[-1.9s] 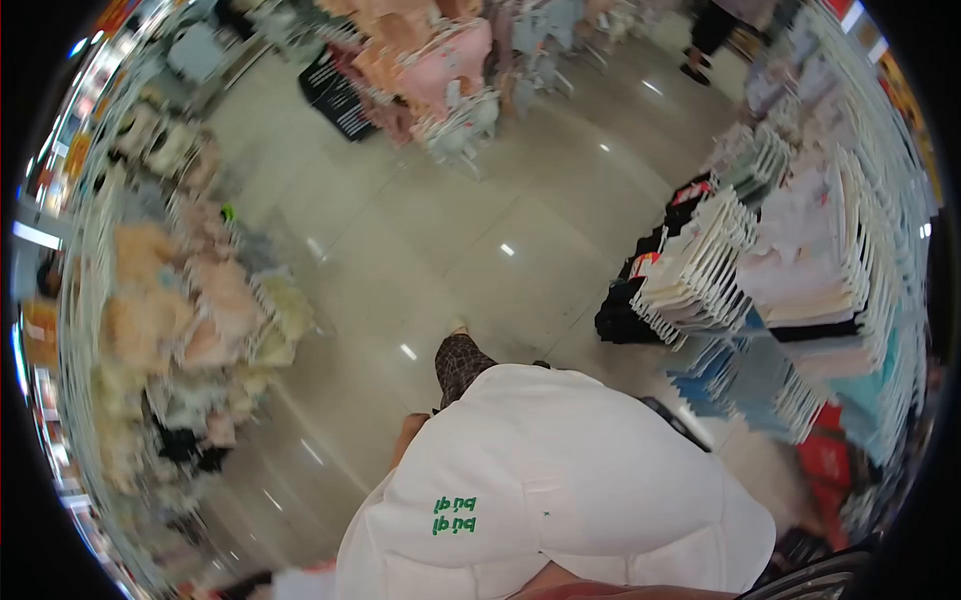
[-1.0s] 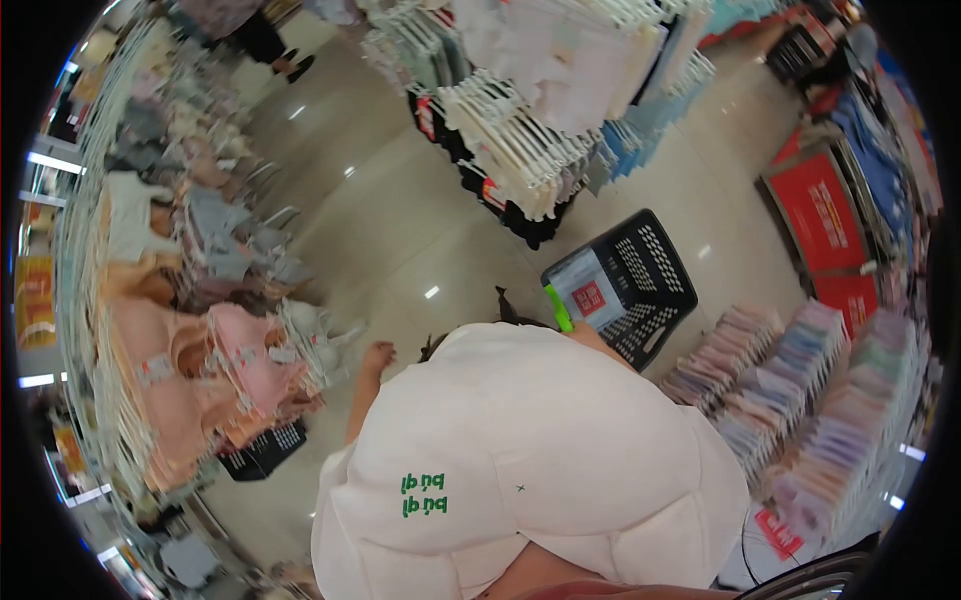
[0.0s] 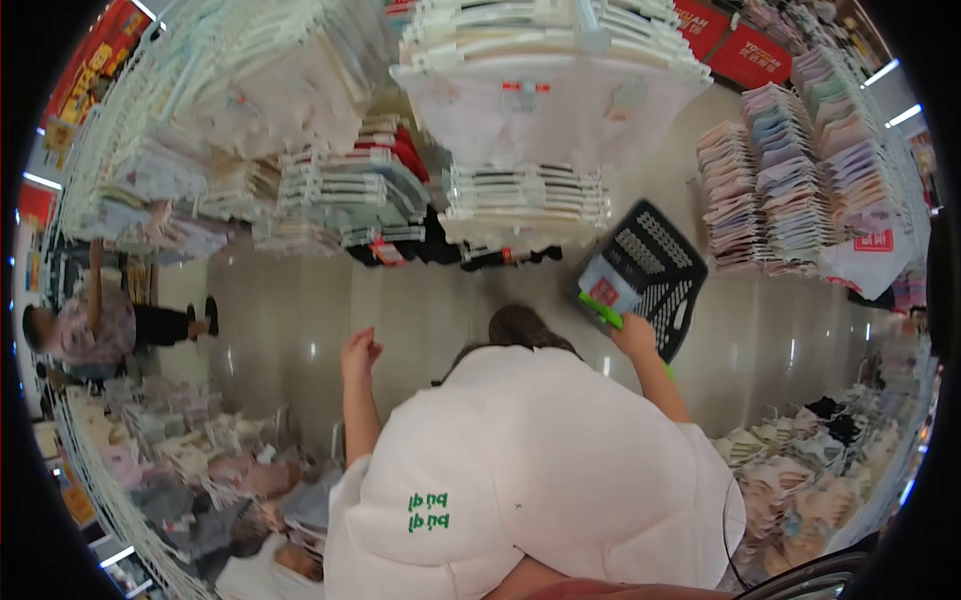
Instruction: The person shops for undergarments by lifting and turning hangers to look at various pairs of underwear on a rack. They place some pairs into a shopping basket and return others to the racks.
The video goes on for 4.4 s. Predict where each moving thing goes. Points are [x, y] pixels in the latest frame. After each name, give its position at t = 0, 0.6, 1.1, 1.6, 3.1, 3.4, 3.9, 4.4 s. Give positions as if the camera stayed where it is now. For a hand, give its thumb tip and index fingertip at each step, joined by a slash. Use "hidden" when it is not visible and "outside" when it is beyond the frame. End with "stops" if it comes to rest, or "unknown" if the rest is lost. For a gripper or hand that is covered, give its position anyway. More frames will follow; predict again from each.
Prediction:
black shopping basket with green handle: [643, 282] [578, 312] [509, 324] [438, 331] [437, 335] [434, 338] [434, 338] [466, 345]
sage green underwear on hanger: [323, 228] [323, 228] [323, 228] [339, 214] [338, 220] [335, 220] [343, 206] [340, 225]
left hand: [371, 331]/[374, 327] [327, 245]/[320, 237] [308, 215]/[279, 196] [296, 216]/[289, 191] [286, 217]/[290, 215] [286, 214]/[282, 218] [287, 208]/[289, 206] [284, 225]/[285, 227]
right hand: [612, 327]/[621, 325] [542, 306]/[550, 305] [475, 332]/[487, 333] [426, 325]/[444, 331] [429, 329]/[445, 327] [431, 329]/[447, 328] [430, 329]/[443, 331] [422, 335]/[439, 336]

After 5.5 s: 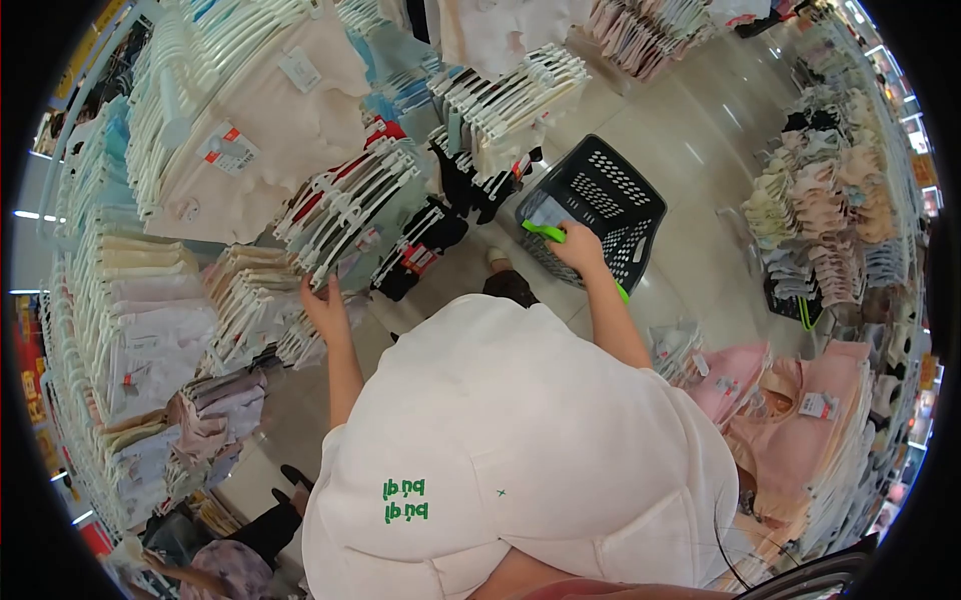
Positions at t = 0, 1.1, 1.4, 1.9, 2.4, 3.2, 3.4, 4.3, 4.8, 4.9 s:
black shopping basket with green handle: [593, 214] [596, 194] [595, 192] hidden hidden hidden [586, 194] [573, 234] [584, 256] [578, 261]
pale peach underwear on hanger: [267, 147] [267, 147] [267, 147] [267, 147] [267, 147] [267, 147] [267, 147] [263, 146] [245, 187] [244, 190]
left hand: [332, 276]/[311, 273] [454, 122]/[450, 112] [453, 124]/[450, 117] [475, 147]/[467, 138] [487, 159]/[465, 123] [481, 165]/[459, 121] [470, 163]/[453, 115] [206, 232]/[206, 225] [191, 272]/[195, 260] [188, 276]/[193, 262]

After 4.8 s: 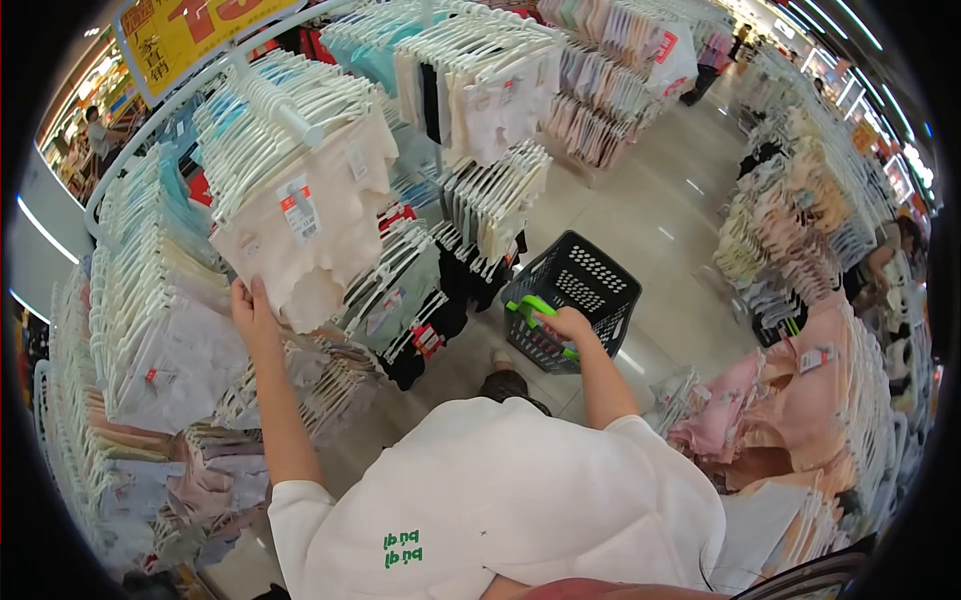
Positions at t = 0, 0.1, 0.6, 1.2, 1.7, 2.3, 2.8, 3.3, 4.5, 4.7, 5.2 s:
black shopping basket with green handle: [574, 300] [568, 304] [554, 324] [547, 337] [537, 347] stops
pale lavender underwear on hanger: [183, 367] [183, 367] [183, 367] [183, 367] [183, 367] [166, 384] [171, 385] [172, 389] [175, 371] [182, 376] [188, 391]
pale peach underwear on hanger: [308, 225] [308, 225] [308, 206] stops
left hand: [256, 277]/[258, 271] [253, 278]/[256, 272] [271, 314]/[265, 308] [315, 489]/[301, 493] [187, 442]/[167, 443] [117, 417]/[107, 412] [133, 417]/[122, 406] [122, 417]/[118, 405] [159, 415]/[157, 407] [164, 418]/[163, 410] [165, 428]/[162, 418]
right hand: [535, 313]/[556, 335] [529, 320]/[551, 341] [498, 364]/[508, 369] [492, 381]/[498, 368] [390, 366]/[389, 336] [173, 316]/[179, 279] [169, 321]/[174, 290] [164, 325]/[177, 298] [194, 333]/[203, 311] [208, 341]/[218, 328] [218, 342]/[230, 333]

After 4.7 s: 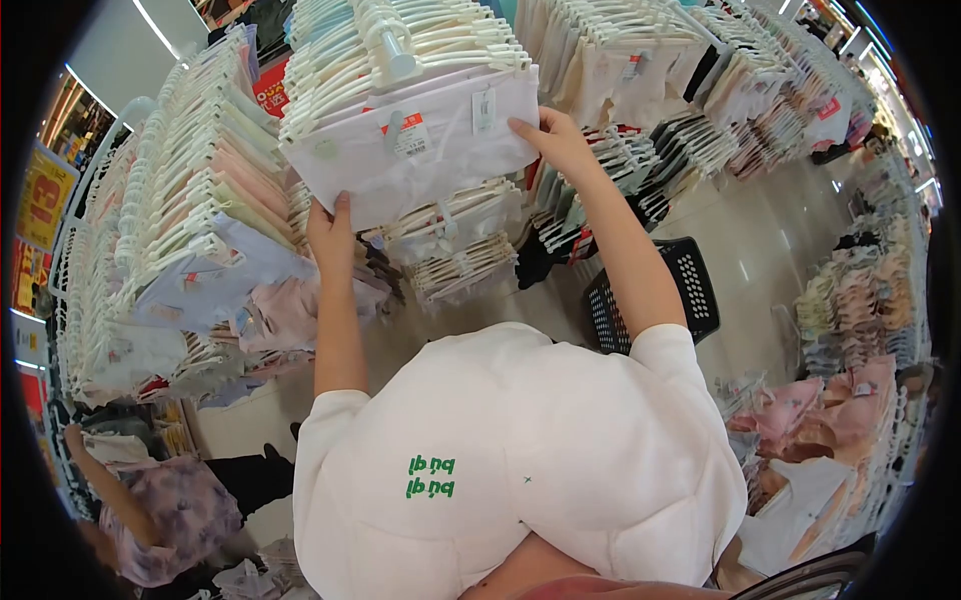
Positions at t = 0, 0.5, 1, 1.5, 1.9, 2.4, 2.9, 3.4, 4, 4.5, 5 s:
black shopping basket with green handle: [658, 297] [658, 297] [658, 297] [658, 297] [658, 297] [661, 299] [663, 299] [668, 296] [677, 289] [683, 283] [687, 280]
pale lavender underwear on hanger: [417, 150] [423, 167] [422, 162] [434, 172] [404, 165] [425, 144] [427, 136] [427, 144] [411, 155] stops
left hand: [345, 193]/[339, 187] [342, 204]/[336, 193] [333, 220]/[328, 215] [343, 220]/[341, 215] [343, 213]/[313, 209] [481, 162]/[484, 112] [495, 155]/[492, 104] [493, 137]/[496, 80] [582, 170]/[569, 112] [606, 177]/[562, 149] [591, 99]/[569, 92]
right hand: [511, 124]/[510, 121] [526, 130]/[523, 132] [537, 125]/[535, 132] [571, 145]/[572, 149] [607, 211]/[608, 211] [659, 288]/[670, 269] [659, 289]/[663, 291] [665, 284]/[667, 286] [681, 284]/[684, 284] [691, 282]/[693, 287] [692, 276]/[693, 275]

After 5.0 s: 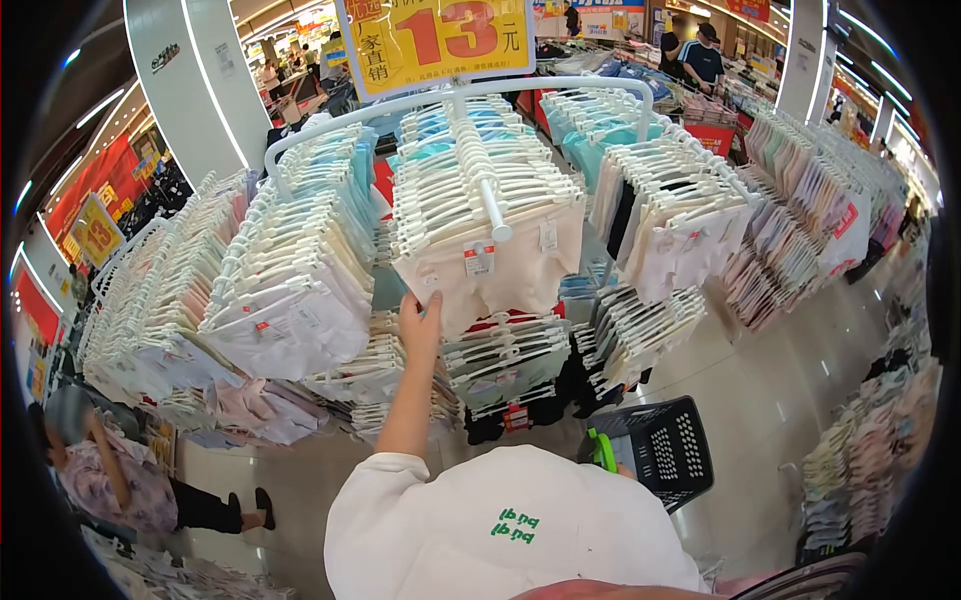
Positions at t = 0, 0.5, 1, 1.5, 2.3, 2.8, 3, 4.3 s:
black shopping basket with green handle: [652, 454] [656, 450] [665, 447] [688, 440] [741, 425] [745, 426] [744, 428] [707, 436]
left hand: [437, 295]/[424, 286] [425, 289]/[424, 285] [423, 293]/[420, 292] [550, 322]/[546, 305] [650, 281]/[636, 278] [633, 345]/[627, 339] [631, 393]/[627, 387] [520, 417]/[520, 411]
right hand: [599, 470]/[607, 467] [614, 471]/[621, 470] [630, 461]/[637, 461] [664, 450]/[669, 449] [727, 435]/[729, 437] [730, 434]/[729, 434] [727, 434]/[727, 434] [694, 442]/[700, 444]

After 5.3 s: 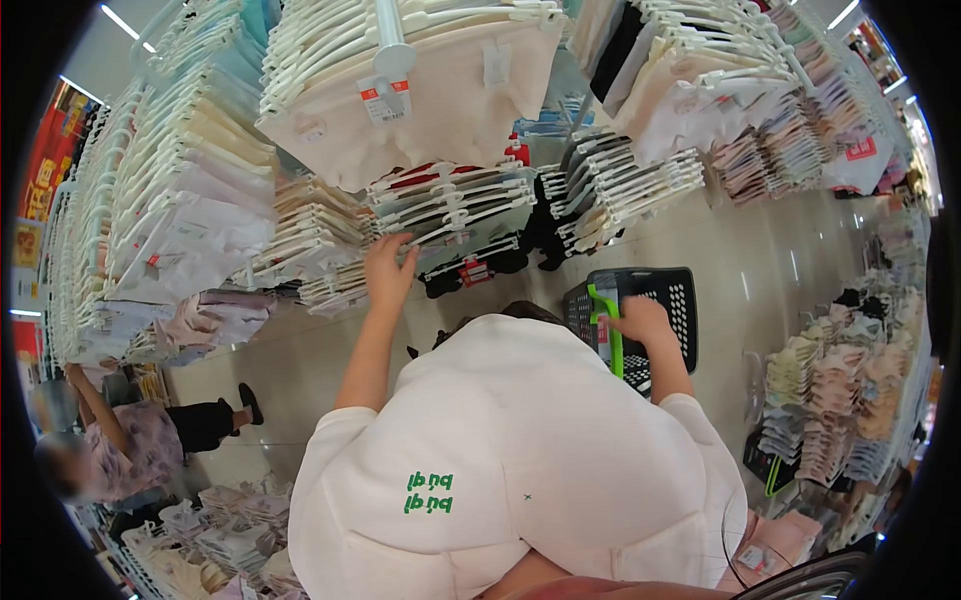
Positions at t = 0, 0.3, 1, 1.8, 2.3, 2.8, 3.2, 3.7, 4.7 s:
sage green underwear on hanger: [475, 237] [474, 237] [448, 255] [448, 255] hidden hidden hidden hidden hidden
left hand: [414, 248]/[409, 238] [416, 245]/[411, 238] [411, 241]/[387, 219] unknown
right hand: [606, 326]/[624, 314] [542, 240]/[541, 214] [499, 221]/[495, 177] [496, 225]/[499, 177] [466, 233]/[471, 170] [470, 225]/[470, 168] [469, 228]/[471, 164] [471, 217]/[462, 163] [483, 238]/[487, 168]

